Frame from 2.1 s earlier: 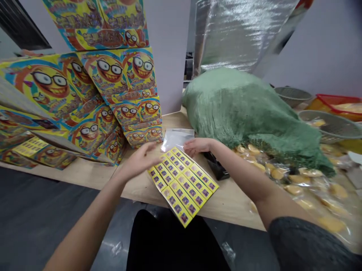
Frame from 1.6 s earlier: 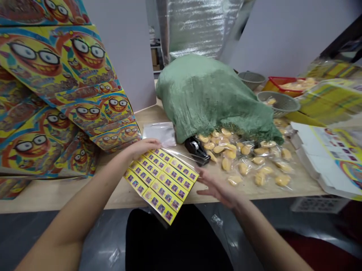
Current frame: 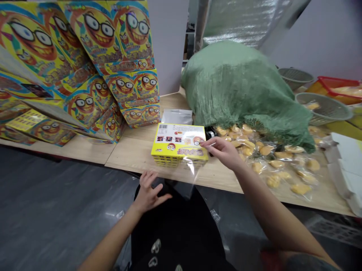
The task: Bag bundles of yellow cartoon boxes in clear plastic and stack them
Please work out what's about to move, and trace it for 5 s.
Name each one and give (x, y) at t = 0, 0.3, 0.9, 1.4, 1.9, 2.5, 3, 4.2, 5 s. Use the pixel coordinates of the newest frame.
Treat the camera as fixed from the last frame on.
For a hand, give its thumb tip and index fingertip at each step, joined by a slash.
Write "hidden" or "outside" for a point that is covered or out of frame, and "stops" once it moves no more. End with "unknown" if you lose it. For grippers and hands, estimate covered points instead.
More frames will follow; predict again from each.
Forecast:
bundle of yellow cartoon boxes in clear plastic: (180, 145) (179, 145) (179, 142) (179, 140) (181, 140) (180, 141) (181, 139) stops
left hand: (168, 191)/(163, 182) (173, 174)/(173, 172) (158, 133)/(155, 133) (159, 132)/(157, 134) (159, 132)/(157, 134) (157, 133)/(157, 136) (156, 131)/(157, 133) (158, 130)/(159, 132) (164, 152)/(165, 135)
right hand: (205, 146)/(204, 146) (205, 145)/(204, 147) (206, 139)/(206, 143) (205, 137)/(205, 141) (204, 135)/(207, 142) (206, 139)/(211, 143) (191, 133)/(188, 126) (202, 131)/(200, 132) (194, 146)/(193, 133)

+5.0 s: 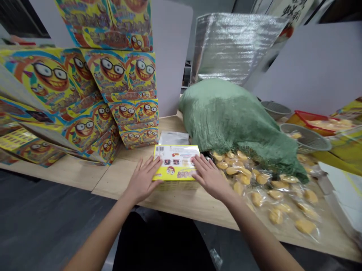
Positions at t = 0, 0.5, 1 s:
bundle of yellow cartoon boxes in clear plastic: (177, 163) (177, 176) (168, 176)
left hand: (161, 180)/(162, 162) (151, 174)/(145, 159) (149, 196)/(139, 178)
right hand: (192, 175)/(190, 160) (196, 166)/(195, 164) (189, 188)/(191, 171)

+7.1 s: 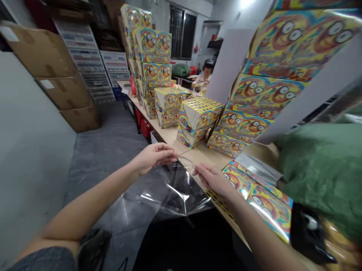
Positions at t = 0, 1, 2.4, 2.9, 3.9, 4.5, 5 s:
clear plastic bag: (173, 188) (154, 179) (134, 185) (135, 184) (123, 190) (150, 199) (195, 210)
left hand: (175, 152)/(173, 151) (174, 169)/(176, 167) (156, 175)/(160, 172) (154, 177)/(158, 172) (80, 182)/(80, 182) (168, 188)/(172, 182) (193, 170)/(193, 161)
right hand: (196, 164)/(193, 175) (178, 170)/(173, 164) (161, 171)/(158, 175) (158, 175)/(154, 172) (152, 188)/(150, 181) (168, 179)/(166, 177) (225, 196)/(222, 193)

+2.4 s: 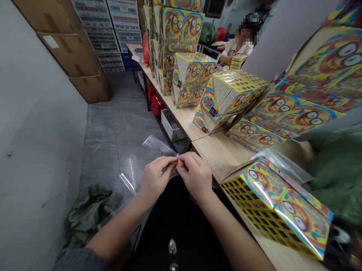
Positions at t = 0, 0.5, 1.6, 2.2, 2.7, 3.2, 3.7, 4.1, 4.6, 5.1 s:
clear plastic bag: (150, 172) (151, 171) (136, 172) (165, 186) (221, 211) (280, 230) (291, 213) (275, 202) (275, 198) (278, 200)
left hand: (175, 163)/(180, 161) (173, 165)/(178, 160) (91, 159)/(91, 159) (186, 178)/(191, 172) (223, 166)/(222, 154) (287, 173)/(273, 171) (292, 163)/(276, 162) (287, 159)/(272, 154) (279, 157)/(267, 155) (284, 157)/(270, 156)
right hand: (182, 161)/(178, 165) (179, 164)/(174, 160) (165, 172)/(163, 165) (186, 168)/(183, 164) (263, 203)/(254, 196) outside/(343, 231) outside/(356, 231) (358, 216)/(343, 210) (344, 206)/(335, 213) (338, 207)/(336, 214)

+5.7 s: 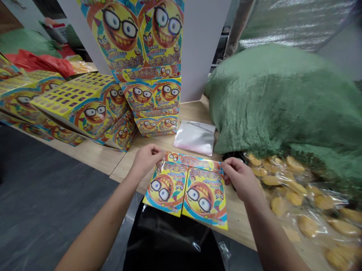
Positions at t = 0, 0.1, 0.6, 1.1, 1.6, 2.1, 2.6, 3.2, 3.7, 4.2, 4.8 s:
clear plastic bag: (180, 205) (182, 204) (182, 202) (181, 205) (179, 204) (180, 202) (180, 205) (182, 189) (181, 199) stops
left hand: (166, 152)/(160, 156) (165, 153)/(161, 156) (167, 153)/(161, 157) (179, 150)/(182, 145) (187, 155)/(186, 156) (184, 152)/(181, 155) (172, 154)/(174, 152) (162, 146)/(163, 145) (171, 155)/(172, 156) (169, 154)/(165, 153) (172, 150)/(166, 149)
right hand: (219, 163)/(224, 169) (219, 164)/(224, 169) (218, 165)/(223, 169) (234, 157)/(232, 156) (217, 170)/(226, 182) (218, 166)/(220, 164) (225, 168)/(222, 168) (229, 167)/(227, 164) (230, 170)/(227, 166) (221, 163)/(226, 153) (219, 162)/(224, 155)

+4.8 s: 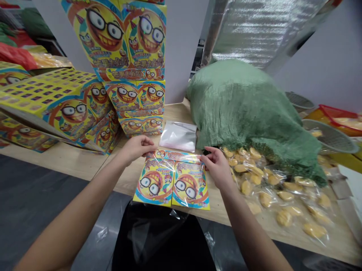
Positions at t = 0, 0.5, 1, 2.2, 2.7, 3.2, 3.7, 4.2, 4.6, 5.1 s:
clear plastic bag: (169, 194) (169, 195) (169, 192) (170, 191) (172, 191) (170, 191) (173, 191) (174, 191) (174, 184) (173, 183)
left hand: (159, 147)/(153, 147) (158, 148)/(152, 146) (159, 149)/(152, 146) (158, 149)/(152, 146) (153, 147)/(147, 145) (157, 155)/(153, 145) (173, 208)/(182, 187) (194, 240)/(201, 200) (207, 244)/(210, 208) outside/(232, 233)
right hand: (201, 155)/(204, 149) (200, 156)/(202, 148) (200, 156)/(203, 147) (200, 156)/(204, 146) (203, 161)/(197, 156) (204, 179)/(195, 171) (201, 197)/(189, 186) (214, 206)/(204, 203) (215, 169)/(214, 176) (198, 162)/(204, 168)

